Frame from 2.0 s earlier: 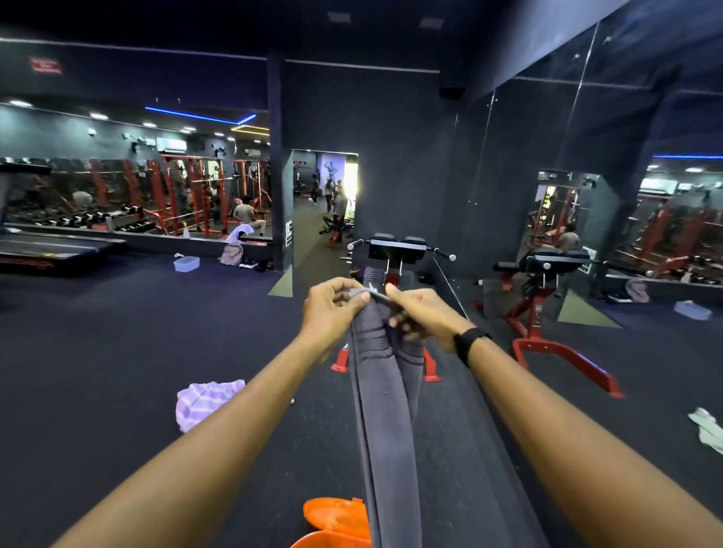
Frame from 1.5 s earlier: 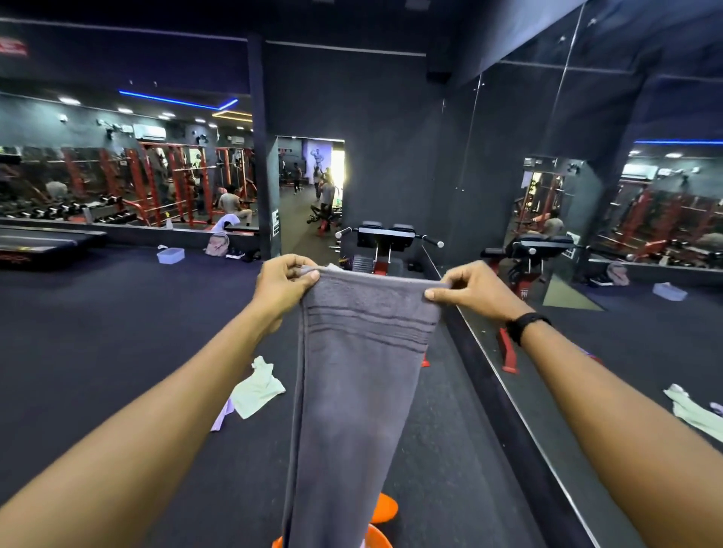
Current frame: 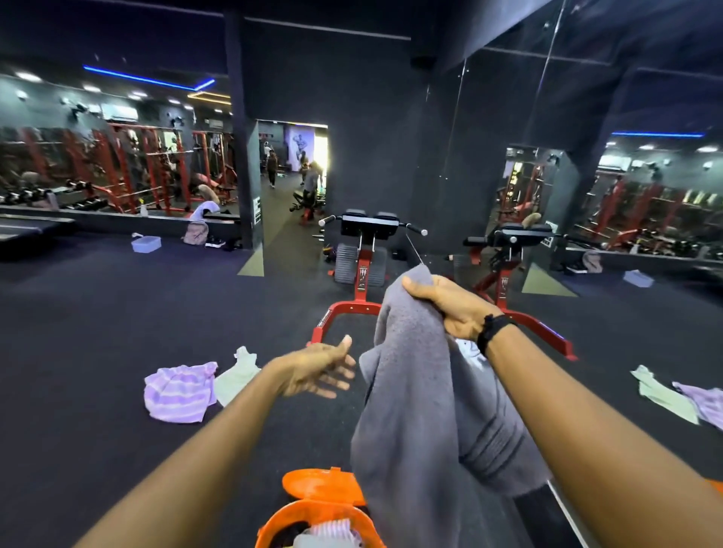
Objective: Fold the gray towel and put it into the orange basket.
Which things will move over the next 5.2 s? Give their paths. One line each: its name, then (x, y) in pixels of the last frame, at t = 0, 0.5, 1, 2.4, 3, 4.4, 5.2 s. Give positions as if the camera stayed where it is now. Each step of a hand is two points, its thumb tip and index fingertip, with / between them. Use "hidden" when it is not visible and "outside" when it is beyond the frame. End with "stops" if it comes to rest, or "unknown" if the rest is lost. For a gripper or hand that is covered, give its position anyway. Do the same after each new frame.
gray towel: (424, 407) (403, 405) (349, 382) (357, 400) (351, 326) (354, 326) (366, 325)
left hand: (351, 337)/(358, 371) (362, 303)/(377, 309) (341, 262)/(334, 267) (315, 310)/(300, 309) (323, 290)/(318, 301) (314, 351)/(322, 329) (282, 324)/(295, 298)
right hand: (400, 282)/(395, 291) (452, 270)/(446, 278) (407, 287)/(398, 281) (419, 310)/(428, 313) (401, 297)/(398, 299) (410, 328)/(399, 302) (398, 309)/(399, 304)

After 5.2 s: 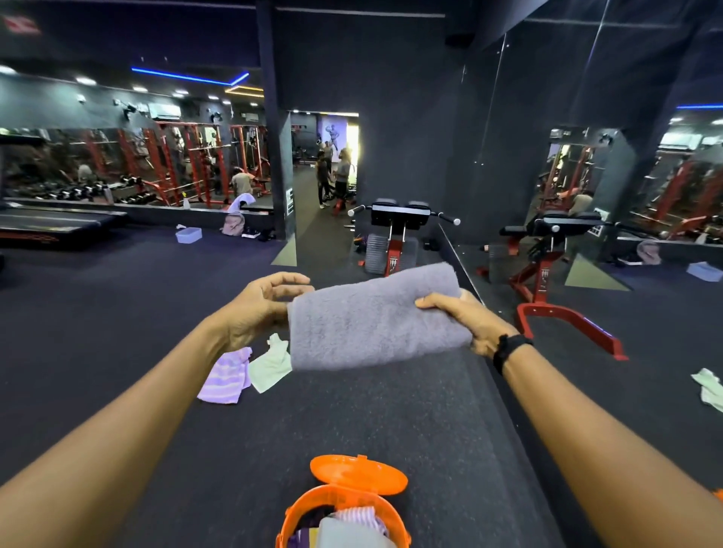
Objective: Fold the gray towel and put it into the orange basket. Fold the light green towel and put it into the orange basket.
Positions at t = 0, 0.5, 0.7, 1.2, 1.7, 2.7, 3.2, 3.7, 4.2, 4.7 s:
gray towel: (375, 320) (404, 361) (409, 399) (381, 467) (341, 498) (345, 518) stops
left hand: (296, 315)/(309, 290) (307, 339)/(311, 326) (303, 383)/(305, 370) (294, 432)/(298, 427) (317, 498)/(318, 487) (342, 518)/(336, 506) (327, 409)/(320, 391) (304, 277)/(296, 261) (277, 240)/(265, 215) (177, 272)/(160, 237)
right hand: (416, 303)/(418, 297) (404, 337)/(415, 329) (405, 376)/(419, 367) (384, 455)/(400, 445) (366, 502)/(376, 484) (354, 538)/(357, 512) (377, 397)/(387, 384) (387, 276)/(402, 264) (396, 227)/(414, 208) (320, 254)/(342, 228)

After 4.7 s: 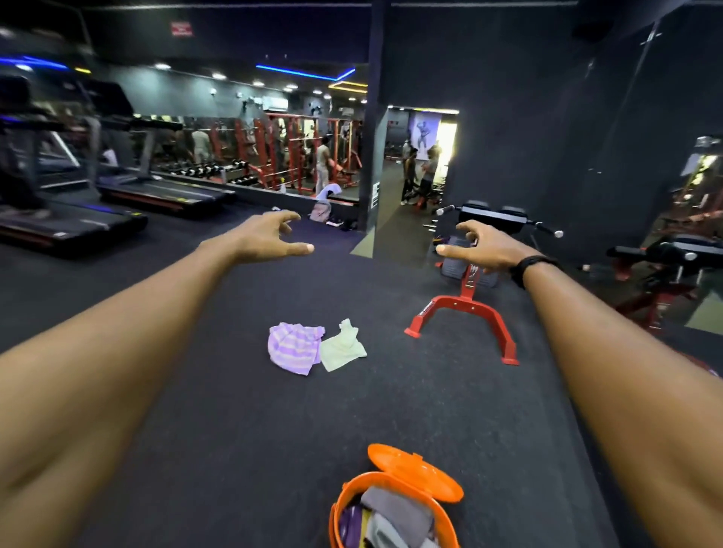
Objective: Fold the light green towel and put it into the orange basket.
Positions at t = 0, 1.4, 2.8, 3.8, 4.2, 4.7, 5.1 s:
light green towel: (341, 347) (341, 347) (341, 347) (341, 347) (338, 351) (336, 349) (335, 319)
left hand: (308, 248)/(294, 216) (260, 188)/(256, 179) (320, 281)/(318, 282) (315, 338)/(314, 339) (313, 342)/(312, 343) unknown
right hand: (432, 248)/(452, 226) (328, 186)/(345, 180) (337, 294)/(343, 295) (328, 364)/(330, 365) (320, 371)/(329, 367) (326, 360)/(328, 361) (342, 300)/(342, 301)

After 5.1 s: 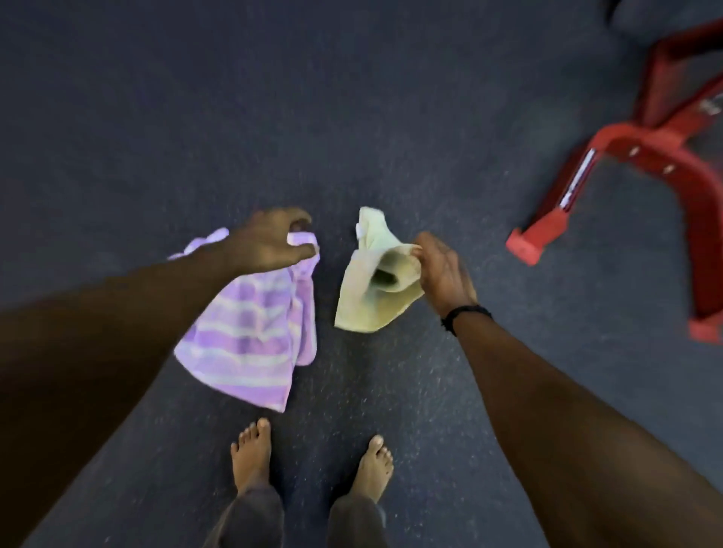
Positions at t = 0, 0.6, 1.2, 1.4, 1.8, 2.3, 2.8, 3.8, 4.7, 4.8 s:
light green towel: (377, 277) outside hidden hidden hidden hidden hidden hidden hidden hidden

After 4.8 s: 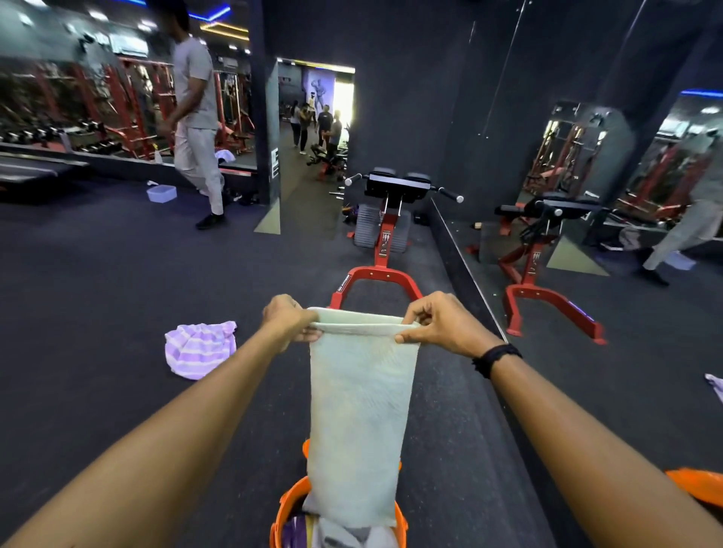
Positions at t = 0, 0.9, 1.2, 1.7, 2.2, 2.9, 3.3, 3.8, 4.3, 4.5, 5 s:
light green towel: (359, 412) (372, 375) (361, 369) (361, 370) (357, 352) (362, 365) (368, 372) (368, 345) (369, 342) (377, 337) (374, 371)
left hand: (311, 321)/(306, 318) (354, 278)/(346, 278) (342, 333)/(333, 338) (317, 316)/(319, 310) (320, 311)/(307, 289) (329, 314)/(322, 302) (339, 319)/(328, 312) (342, 316)/(329, 310) (338, 321)/(336, 303) (344, 312)/(341, 304) (322, 358)/(319, 357)
right hand: (396, 341)/(406, 339) (442, 297)/(446, 280) (404, 335)/(406, 339) (408, 334)/(410, 317) (407, 330)/(414, 308) (408, 329)/(416, 323) (413, 329)/(424, 326) (418, 322)/(418, 318) (419, 333)/(422, 322) (416, 330)/(415, 305) (403, 355)/(404, 343)

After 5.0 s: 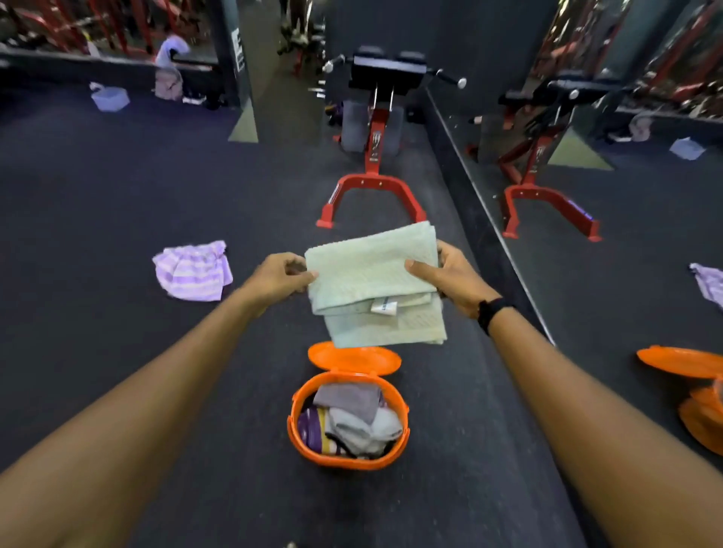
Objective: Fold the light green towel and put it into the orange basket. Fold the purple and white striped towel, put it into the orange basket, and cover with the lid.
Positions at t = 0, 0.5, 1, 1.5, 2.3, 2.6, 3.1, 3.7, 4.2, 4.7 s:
light green towel: (376, 285) (395, 383) (351, 427) (351, 437) (359, 417) (359, 417) hidden hidden hidden hidden
left hand: (316, 275)/(313, 274) (303, 371)/(299, 371) (330, 420)/(327, 413) (343, 460)/(348, 415) (346, 379)/(330, 369) (334, 270)/(315, 253) (298, 120)/(261, 86) (107, 139)/(50, 98) outside outside
right hand: (408, 266)/(408, 253) (401, 376)/(402, 365) (379, 427)/(386, 408) (349, 456)/(362, 420) (379, 377)/(389, 360) (406, 270)/(417, 250) (462, 112)/(473, 81) (314, 101)/(325, 57) (151, 101)/(171, 73) (113, 85)/(134, 67)

